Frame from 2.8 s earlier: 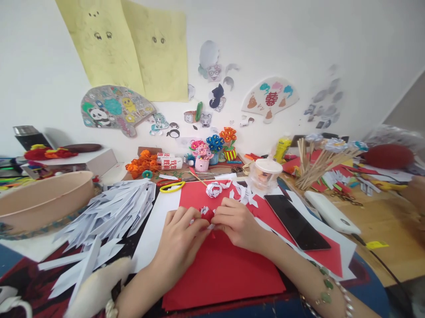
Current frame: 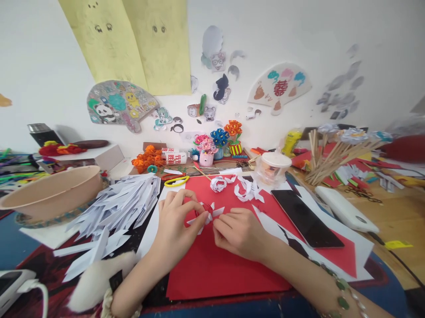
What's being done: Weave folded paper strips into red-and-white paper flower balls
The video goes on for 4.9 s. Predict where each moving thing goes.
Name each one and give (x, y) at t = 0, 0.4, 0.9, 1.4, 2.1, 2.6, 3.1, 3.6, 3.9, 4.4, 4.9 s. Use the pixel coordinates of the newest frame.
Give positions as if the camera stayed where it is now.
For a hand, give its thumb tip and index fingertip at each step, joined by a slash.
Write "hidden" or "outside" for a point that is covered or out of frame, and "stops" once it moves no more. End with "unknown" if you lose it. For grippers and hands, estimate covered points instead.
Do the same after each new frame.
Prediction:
red-and-white paper flower ball: (206, 215) (205, 218) (205, 214) (198, 212) (198, 212) (197, 211) (198, 209) (205, 208) (201, 207) (203, 209) (206, 205)
left hand: (205, 210)/(204, 218) (202, 208)/(203, 216) (200, 205)/(201, 211) (202, 216)/(211, 215) (204, 213)/(206, 215) (202, 212)/(209, 218) (196, 209)/(208, 216) (206, 220)/(215, 220) (208, 221)/(212, 224) (205, 226)/(211, 228) (209, 224)/(208, 219)
right hand: (218, 225)/(222, 236) (219, 228)/(224, 243) (220, 225)/(225, 242) (217, 221)/(218, 228) (215, 222)/(218, 227) (214, 222)/(217, 228) (215, 222)/(219, 229) (216, 222)/(223, 230) (216, 223)/(221, 231) (212, 212)/(207, 198) (217, 211)/(219, 218)

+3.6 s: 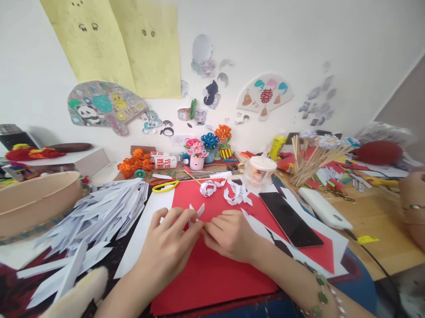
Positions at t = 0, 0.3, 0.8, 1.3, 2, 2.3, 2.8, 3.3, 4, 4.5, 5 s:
left hand: (194, 226)/(203, 227) (196, 228)/(201, 230) (193, 234)/(199, 235) (197, 231)/(197, 226) (194, 223)/(199, 222) (196, 225)/(199, 223) (190, 225)/(201, 222) (194, 225)/(202, 221) (191, 226)/(201, 220) (193, 228)/(198, 231) (194, 233)/(197, 235)
right hand: (205, 228)/(212, 236) (204, 230)/(210, 237) (201, 218)/(196, 204) (205, 217)/(207, 224) (203, 223)/(203, 226) (202, 225)/(203, 227) (205, 222)/(203, 226) (206, 222)/(202, 226) (205, 222)/(203, 227) (208, 225)/(202, 230) (205, 232)/(200, 234)

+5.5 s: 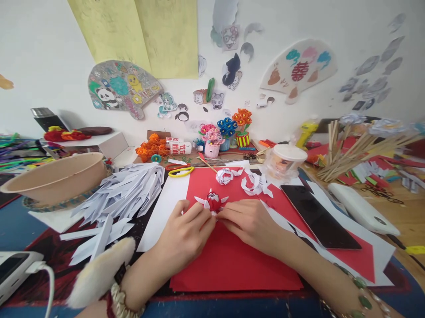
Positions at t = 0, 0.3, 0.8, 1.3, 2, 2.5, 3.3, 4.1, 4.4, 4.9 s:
red-and-white paper flower ball: (213, 201) (214, 199) (212, 199) (213, 199) (215, 201) (217, 203) (210, 209) (209, 214) (209, 210) (206, 210)
left hand: (211, 220)/(212, 225) (213, 214)/(216, 217) (210, 213)/(212, 216) (209, 213)/(209, 218) (208, 211)/(211, 213) (214, 211)/(214, 213) (207, 203)/(207, 214) (205, 200)/(204, 206) (191, 192)/(193, 201) (219, 236)/(209, 235)
right hand: (222, 217)/(218, 222) (221, 213)/(221, 215) (223, 209)/(220, 213) (223, 212)/(220, 217) (224, 210)/(223, 216) (226, 205)/(222, 215) (224, 215)/(225, 226) (222, 225)/(226, 238) (220, 222)/(230, 234) (221, 224)/(223, 213)

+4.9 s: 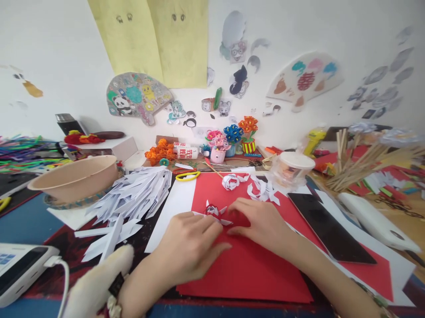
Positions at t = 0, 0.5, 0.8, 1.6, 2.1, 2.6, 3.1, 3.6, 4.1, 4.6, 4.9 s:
red-and-white paper flower ball: (213, 214) (213, 207) (213, 205) (212, 206) (213, 203) (216, 185) (216, 185) (216, 188) stops
left hand: (226, 239)/(216, 239) (220, 225)/(217, 227) (220, 222)/(219, 221) (218, 221)/(219, 221) (220, 219)/(221, 219) (212, 195)/(212, 206) (215, 195)/(219, 197) (214, 197)/(217, 197) (214, 197)/(217, 199) (216, 199)/(218, 199) (216, 200)/(219, 202)
right hand: (227, 228)/(230, 218) (225, 225)/(228, 227) (227, 222)/(224, 221) (230, 221)/(225, 221) (230, 216)/(228, 219) (222, 196)/(224, 206) (219, 194)/(217, 196) (219, 196)/(217, 193) (221, 196)/(214, 195) (223, 199)/(215, 195) (226, 201)/(218, 196)

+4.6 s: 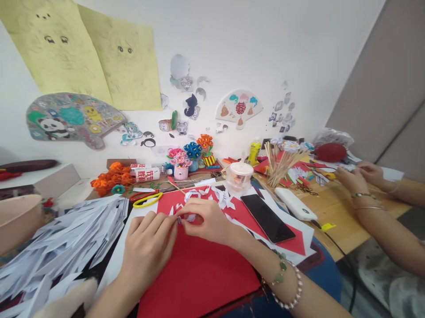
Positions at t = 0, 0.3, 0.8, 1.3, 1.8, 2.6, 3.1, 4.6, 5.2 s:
red-and-white paper flower ball: (178, 212) (176, 213) (175, 215) (175, 216) (175, 215) (173, 214) (172, 219) (175, 225) (175, 224)
left hand: (174, 223)/(178, 222) (175, 224)/(179, 225) (173, 225)/(176, 227) (173, 225)/(176, 228) (173, 226)/(177, 228) (173, 227)/(178, 227) (173, 233)/(177, 235) (172, 243)/(171, 260) (171, 241)/(171, 257)
right hand: (183, 220)/(175, 219) (187, 222)/(179, 219) (183, 225)/(177, 222) (181, 226)/(177, 223) (182, 225)/(177, 224) (185, 221)/(177, 223) (187, 222)/(182, 231) (188, 241)/(188, 248) (187, 238)/(188, 243)

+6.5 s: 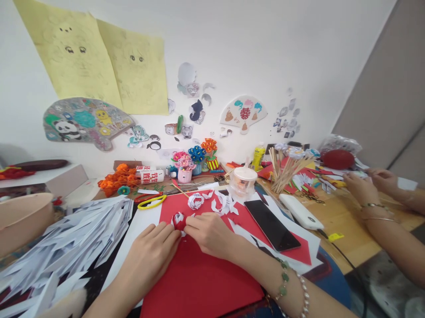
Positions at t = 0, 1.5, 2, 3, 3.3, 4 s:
right hand: (196, 231)/(191, 238) (194, 231)/(190, 236) (191, 231)/(191, 237) (180, 238)/(190, 233) (187, 234)/(193, 242) (187, 237)/(193, 246)

